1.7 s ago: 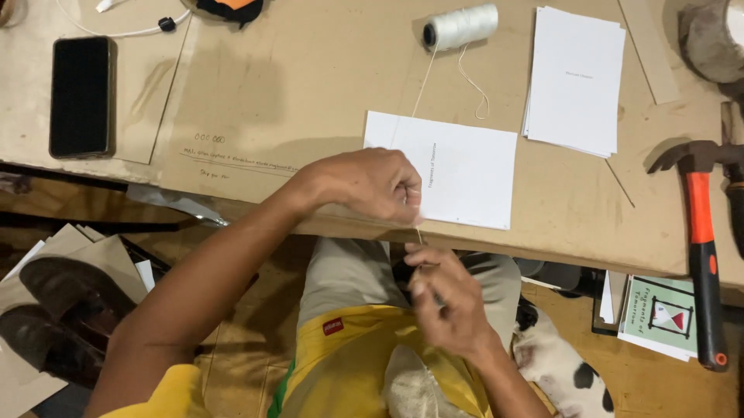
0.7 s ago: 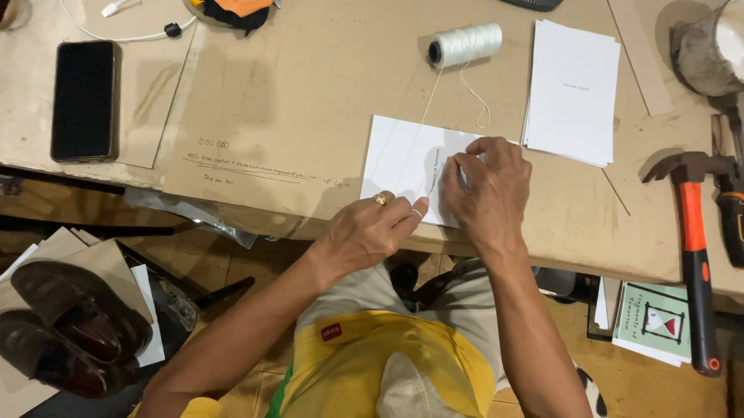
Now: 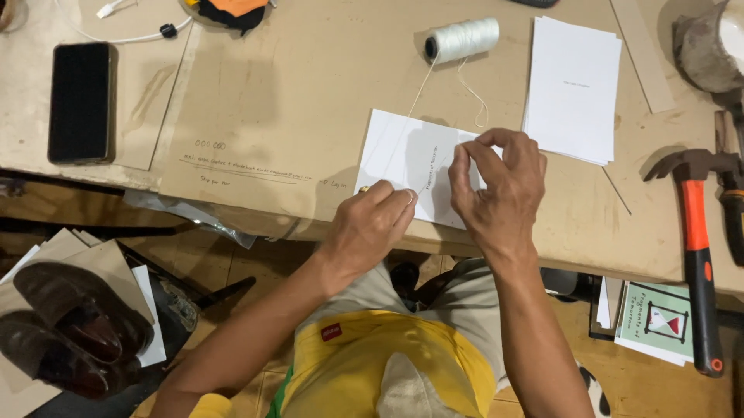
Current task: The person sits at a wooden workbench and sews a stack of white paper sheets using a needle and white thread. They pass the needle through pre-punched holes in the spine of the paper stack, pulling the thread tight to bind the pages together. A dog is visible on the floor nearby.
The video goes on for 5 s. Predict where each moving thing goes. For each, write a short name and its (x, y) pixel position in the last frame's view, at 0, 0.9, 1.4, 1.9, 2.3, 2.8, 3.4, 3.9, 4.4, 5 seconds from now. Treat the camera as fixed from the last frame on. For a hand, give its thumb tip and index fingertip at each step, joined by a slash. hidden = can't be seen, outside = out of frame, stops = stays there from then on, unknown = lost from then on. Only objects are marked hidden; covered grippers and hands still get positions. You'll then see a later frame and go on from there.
white sewing thread: (413, 194) (402, 204) (407, 223) (407, 214) (407, 216) (412, 211) (414, 215) (411, 213) (420, 220) (429, 224)
left hand: (410, 199)/(407, 207) (403, 206)/(408, 220) (411, 201)/(402, 218) (415, 189)/(389, 188) (410, 180)/(378, 191) (402, 176)/(379, 186) (407, 173)/(381, 189) (384, 174)/(368, 192) (432, 208)/(375, 194) (440, 218)/(391, 199)
right hand: (466, 151)/(463, 156) (409, 224)/(413, 213) (419, 286)/(415, 296) (453, 242)/(444, 258) (428, 240)/(428, 264) (453, 238)/(446, 261) (432, 239)/(432, 260) (447, 234)/(449, 261) (427, 256)/(419, 262) (467, 259)/(472, 229)

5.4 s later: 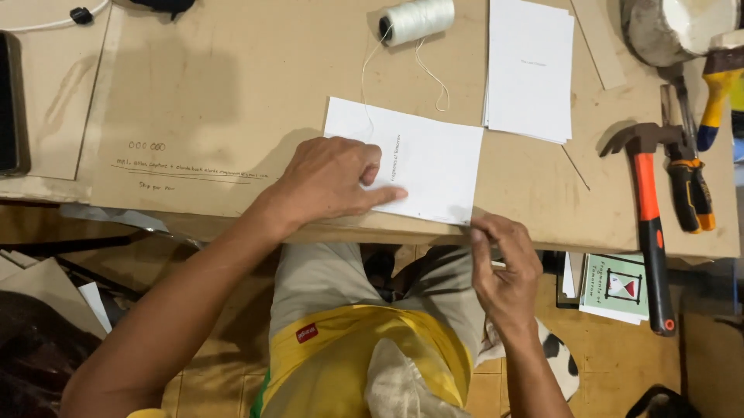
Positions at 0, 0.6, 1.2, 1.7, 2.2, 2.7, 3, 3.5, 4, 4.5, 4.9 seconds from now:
white sewing thread: (401, 212) (389, 209) (381, 214) (371, 208) (371, 205) (371, 203) (371, 203) (382, 207) (379, 206) (374, 223) (370, 218)
left hand: (395, 195)/(364, 186) (379, 210)/(386, 183) (363, 195)/(375, 182) (360, 211)/(371, 185) (357, 209)/(368, 193) (351, 194)/(366, 192) (350, 185)/(366, 184) (365, 191)/(339, 188) (372, 182)/(361, 189) (371, 181)/(345, 180) (373, 181)/(342, 186)
right hand: (474, 234)/(469, 222) (434, 226)/(434, 224) (468, 214)/(473, 209) (384, 223)/(392, 223) (393, 215)/(395, 205) (420, 213)/(415, 202) (439, 219)/(435, 208) (466, 250)/(465, 235) (456, 226)/(430, 189) (409, 293)/(397, 293) (384, 251)/(374, 265)

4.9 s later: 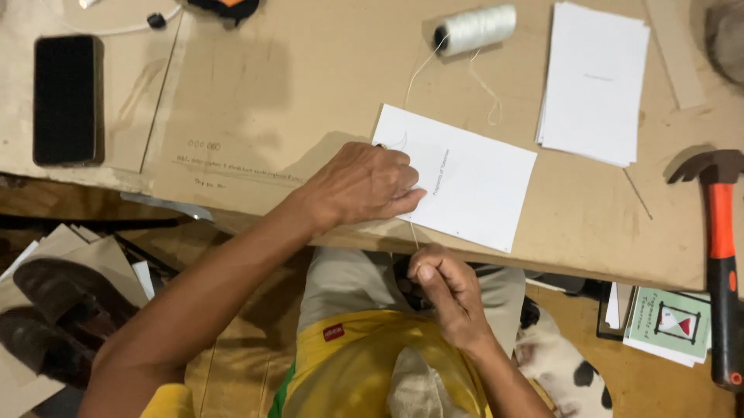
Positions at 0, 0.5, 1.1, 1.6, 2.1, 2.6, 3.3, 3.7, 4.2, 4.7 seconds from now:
white sewing thread: (413, 230) (413, 227) (416, 219) (410, 217) (401, 219) (422, 227) (427, 229) (420, 214) (407, 235) (413, 227)
left hand: (418, 191)/(386, 195) (401, 182)/(382, 189) (408, 184)/(376, 198) (392, 186)/(366, 200) (399, 192)/(369, 197) (424, 209)/(376, 202) (410, 222)/(377, 214) (416, 230)/(419, 218) (415, 244)/(401, 247) (382, 214)/(382, 217)
right hand: (426, 266)/(414, 279) (427, 269)/(417, 284) (456, 209)/(447, 227) (455, 211)/(448, 232) (425, 247)/(422, 255) (432, 264)/(420, 274) (433, 281)/(428, 288) (448, 244)/(433, 249) (453, 201)/(451, 182) (446, 261)/(446, 271)

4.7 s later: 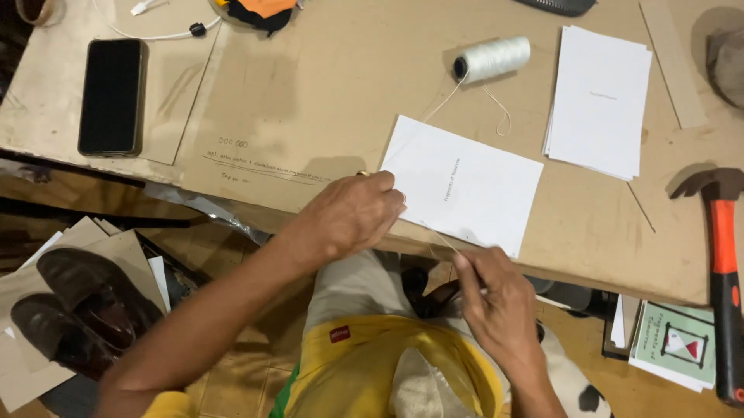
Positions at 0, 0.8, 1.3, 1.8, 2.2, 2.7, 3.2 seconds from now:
left hand: (396, 213)/(395, 215) (416, 182)/(394, 197) (413, 185)/(390, 195) (424, 221)/(398, 200) (426, 214)/(389, 196) (414, 186)/(396, 199) (432, 212)/(391, 198)
right hand: (455, 260)/(454, 269) (443, 227)/(444, 265) (436, 235)/(437, 269) (424, 252)/(428, 277) (427, 249)/(436, 271) (438, 246)/(444, 275) (428, 260)/(439, 282)

